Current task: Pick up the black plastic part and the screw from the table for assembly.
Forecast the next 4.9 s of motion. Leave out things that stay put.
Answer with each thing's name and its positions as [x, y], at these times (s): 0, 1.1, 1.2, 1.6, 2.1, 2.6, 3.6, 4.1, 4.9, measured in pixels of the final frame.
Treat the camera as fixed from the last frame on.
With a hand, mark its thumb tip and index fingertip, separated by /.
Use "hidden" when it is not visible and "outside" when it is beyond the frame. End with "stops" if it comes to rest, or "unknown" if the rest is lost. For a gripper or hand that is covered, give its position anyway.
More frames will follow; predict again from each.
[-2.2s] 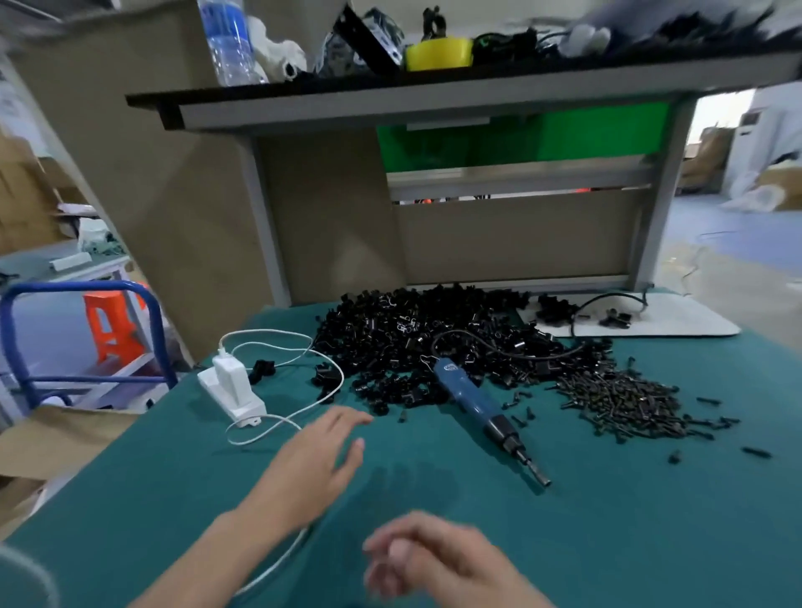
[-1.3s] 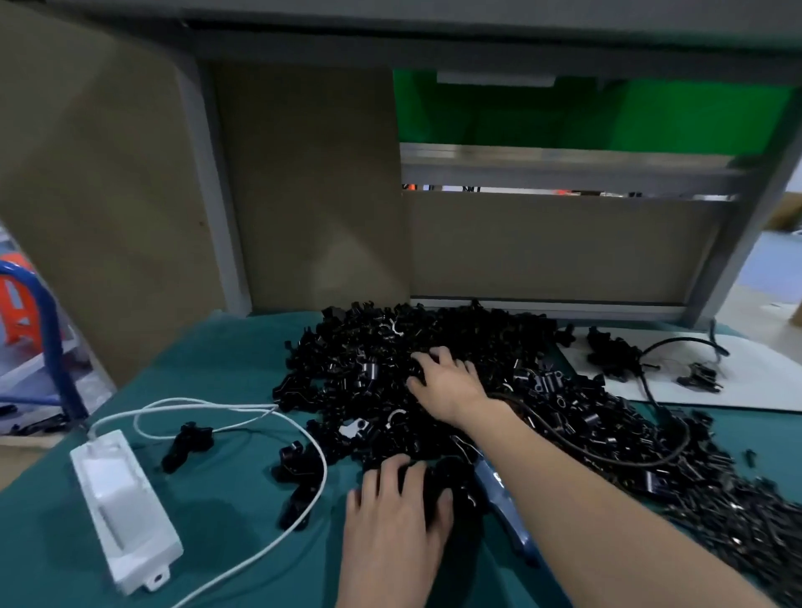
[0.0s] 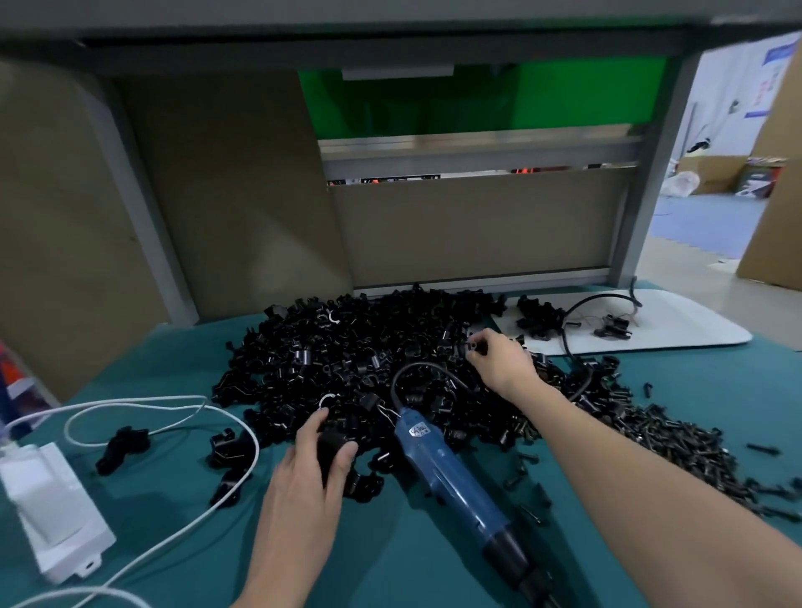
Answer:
black plastic clamp body: [480, 345] [436, 516] [454, 504] [454, 500] [435, 503] [431, 510] [438, 517] [434, 541] [439, 534]
black plastic clamp half: [332, 451] [357, 501] [365, 503] [399, 493] [413, 496] [421, 505] [433, 511] [425, 534] [429, 527]
left hand: [349, 448]/[332, 405] [345, 479]/[366, 468] [357, 480]/[376, 468] [406, 514]/[404, 474] [419, 520]/[414, 485] [439, 532]/[412, 489] [352, 511]/[332, 470] [345, 502]/[335, 494] [393, 500]/[407, 488]
right hand: [470, 350]/[473, 343] [406, 534]/[427, 503] [425, 515]/[447, 486] [433, 502]/[436, 473] [427, 516]/[428, 474] [437, 497]/[418, 475] [449, 495]/[428, 483] [434, 519]/[415, 499] [435, 514]/[417, 490]

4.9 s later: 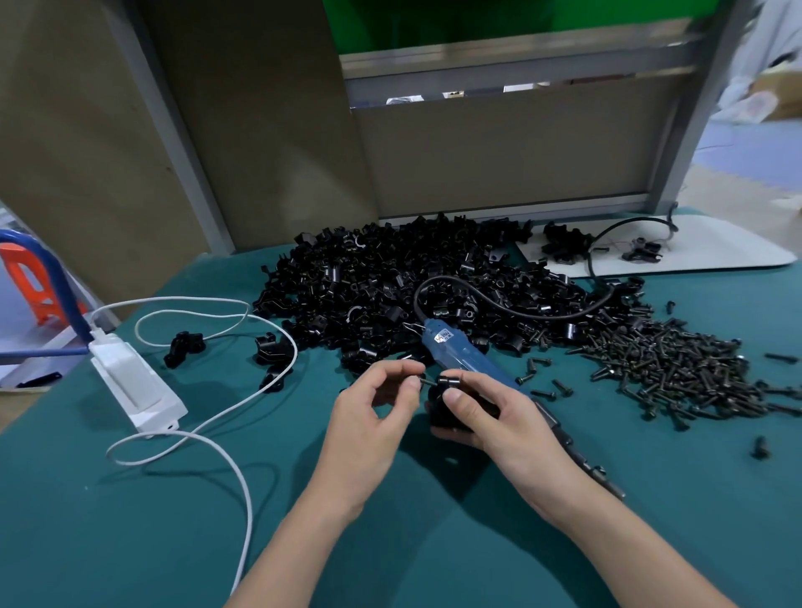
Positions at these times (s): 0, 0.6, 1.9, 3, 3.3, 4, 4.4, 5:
black plastic clamp body: [454, 404] [455, 400] [462, 407] [457, 406] [545, 350] [745, 388] [691, 385] [479, 405]
black plastic clamp half: [445, 399] [445, 395] [449, 402] [445, 401] [541, 346] [740, 378] [683, 376] [472, 408]
dark screw: hidden hidden hidden hidden hidden hidden [583, 320] [453, 400]
left hand: [414, 379]/[426, 368] [422, 381]/[429, 371] [428, 392]/[427, 380] [425, 388]/[425, 395] [454, 373]/[454, 366] [654, 361]/[646, 351] [568, 321]/[591, 315] [453, 402]/[455, 386]
right hand: [450, 387]/[435, 372] [449, 389]/[437, 372] [443, 401]/[436, 382] [437, 404]/[432, 385] [559, 344]/[543, 327] [769, 356]/[743, 350] [701, 353]/[672, 348] [482, 385]/[468, 366]

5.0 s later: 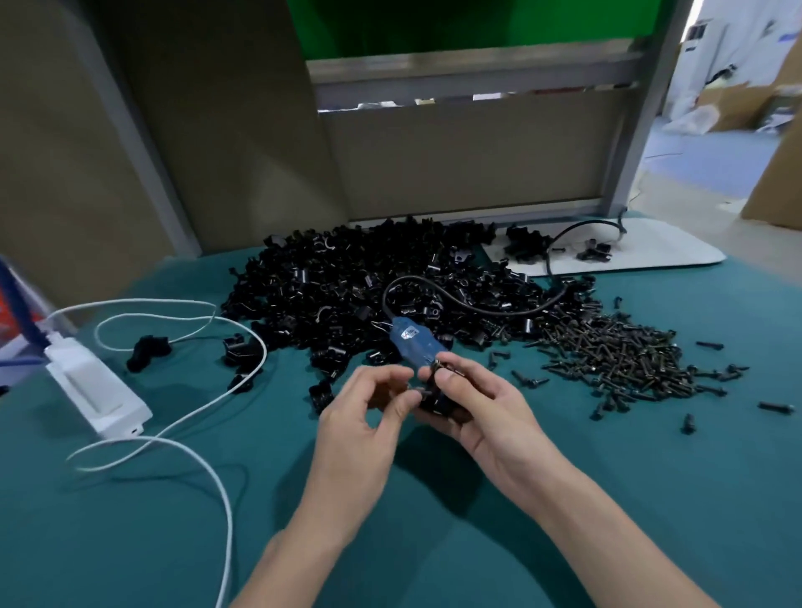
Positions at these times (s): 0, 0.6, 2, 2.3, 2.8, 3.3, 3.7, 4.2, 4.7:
blue electric screwdriver: [429, 351] [429, 351] [429, 351] [429, 351] [429, 351] [429, 351] [429, 351] [465, 387] [444, 342]
black plastic clamp body: [440, 395] [441, 402] [447, 404] [447, 406] [449, 408] [451, 407] [454, 405] [553, 366] [541, 365]
black plastic clamp half: [434, 397] [435, 405] [441, 407] [441, 408] [443, 411] [445, 408] [448, 408] [546, 362] [535, 361]
dark screw: [415, 390] [420, 401] [423, 407] hidden hidden hidden hidden hidden hidden
left hand: [415, 392]/[416, 377] [417, 406]/[421, 401] [427, 410]/[433, 396] [425, 410]/[430, 411] [426, 416]/[436, 414] [433, 422]/[436, 418] [432, 420]/[441, 412] [463, 346]/[440, 383] [438, 307]/[438, 324]
right hand: [441, 375]/[430, 359] [436, 384]/[426, 367] [441, 384]/[430, 364] [439, 388]/[429, 368] [440, 384]/[430, 371] [450, 378]/[433, 371] [454, 377]/[439, 368] [555, 334]/[538, 335] [542, 335]/[523, 338]

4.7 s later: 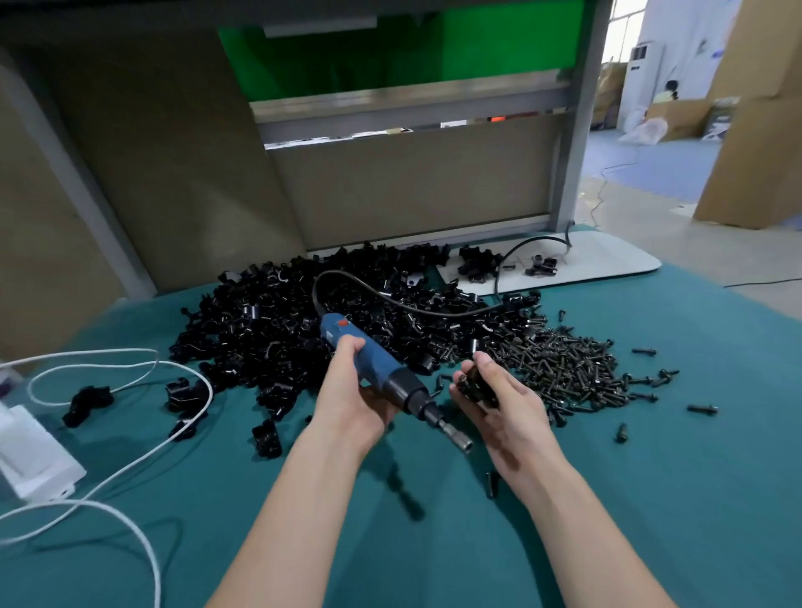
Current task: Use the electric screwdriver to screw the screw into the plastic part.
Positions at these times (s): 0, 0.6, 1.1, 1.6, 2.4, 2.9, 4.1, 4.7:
blue electric screwdriver: [383, 371] [317, 319] [315, 316] [314, 325] [318, 324] [317, 318] [311, 353] [315, 352]
black plastic clamp body: [479, 386] [450, 397] [448, 398] [445, 394] [449, 398] [448, 394] stops
black plastic clamp half: [472, 382] [446, 394] [444, 394] [441, 391] [445, 395] [444, 391] stops
left hand: [376, 336]/[380, 352] [330, 288]/[330, 302] [331, 292]/[327, 304] [332, 304]/[328, 316] [340, 308]/[336, 317] [342, 304]/[336, 311] [319, 331]/[315, 338] [322, 331]/[319, 338]
right hand: [476, 357]/[462, 360] [440, 370]/[433, 366] [443, 370]/[433, 368] [439, 370]/[431, 367] [442, 369]/[429, 372] [442, 368]/[428, 374] [413, 394]/[418, 371] [414, 390]/[419, 372]

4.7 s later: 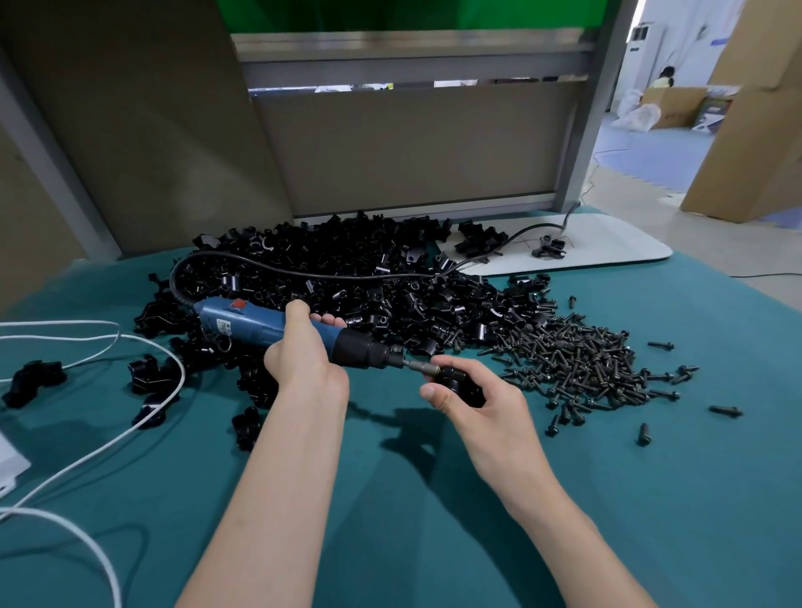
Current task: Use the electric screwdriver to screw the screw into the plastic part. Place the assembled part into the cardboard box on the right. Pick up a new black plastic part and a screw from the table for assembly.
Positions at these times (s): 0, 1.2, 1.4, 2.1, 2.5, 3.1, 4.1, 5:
blue electric screwdriver: [307, 335] [308, 358] [324, 358] [315, 399] stops
black plastic clamp body: [460, 386] [481, 391] [502, 401] [677, 493] outside hidden hidden hidden
black plastic clamp half: [454, 381] [476, 385] [495, 390] [665, 478] outside hidden hidden hidden
black plastic clamp piece: hidden hidden hidden hidden hidden hidden [412, 324] [444, 372]
left hand: [314, 309]/[311, 317] [307, 333]/[275, 327] [346, 368]/[316, 330] [673, 517]/[647, 449] outside [376, 445]/[367, 402] [240, 367]/[230, 355] [346, 396]/[349, 367]
right hand: [422, 383]/[428, 362] [488, 354]/[472, 353] [506, 369]/[486, 365] [677, 439]/[668, 443] outside [526, 448]/[517, 404] [401, 317]/[406, 309] [439, 363]/[416, 344]

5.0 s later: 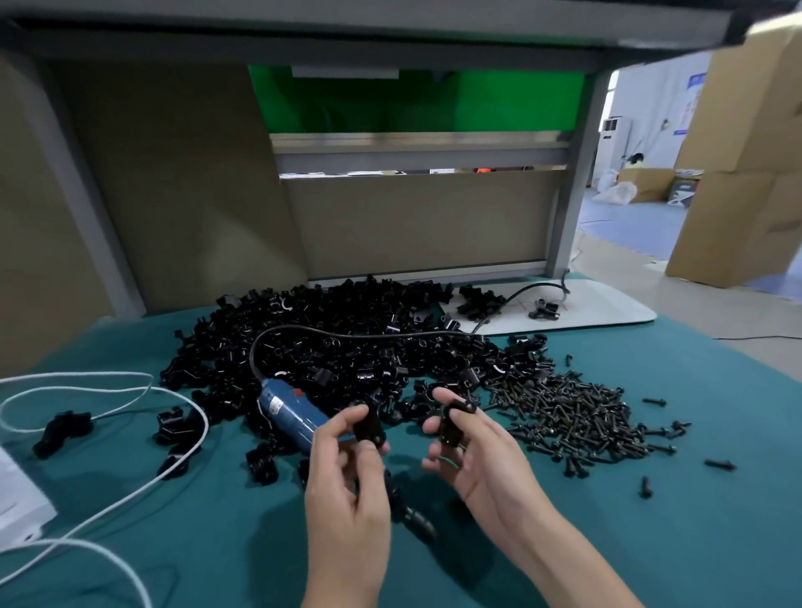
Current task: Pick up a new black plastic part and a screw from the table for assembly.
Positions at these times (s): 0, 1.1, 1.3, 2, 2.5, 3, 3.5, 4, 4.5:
black plastic clamp piece: [368, 426] [282, 437] [281, 437] [282, 436] [282, 437] [282, 437] [265, 428] stops
left hand: [369, 442]/[374, 413] [262, 432]/[280, 406] [262, 429]/[281, 405] [262, 428]/[283, 405] [261, 431]/[283, 407] [263, 428]/[286, 409] [244, 424]/[264, 400] stops
right hand: [450, 413]/[429, 395] [475, 392]/[468, 362] [475, 381]/[464, 355] [450, 365]/[458, 356] [407, 427]/[405, 381] [426, 397]/[426, 388] [390, 369]/[391, 360] [299, 378]/[303, 343] [314, 375]/[326, 364]

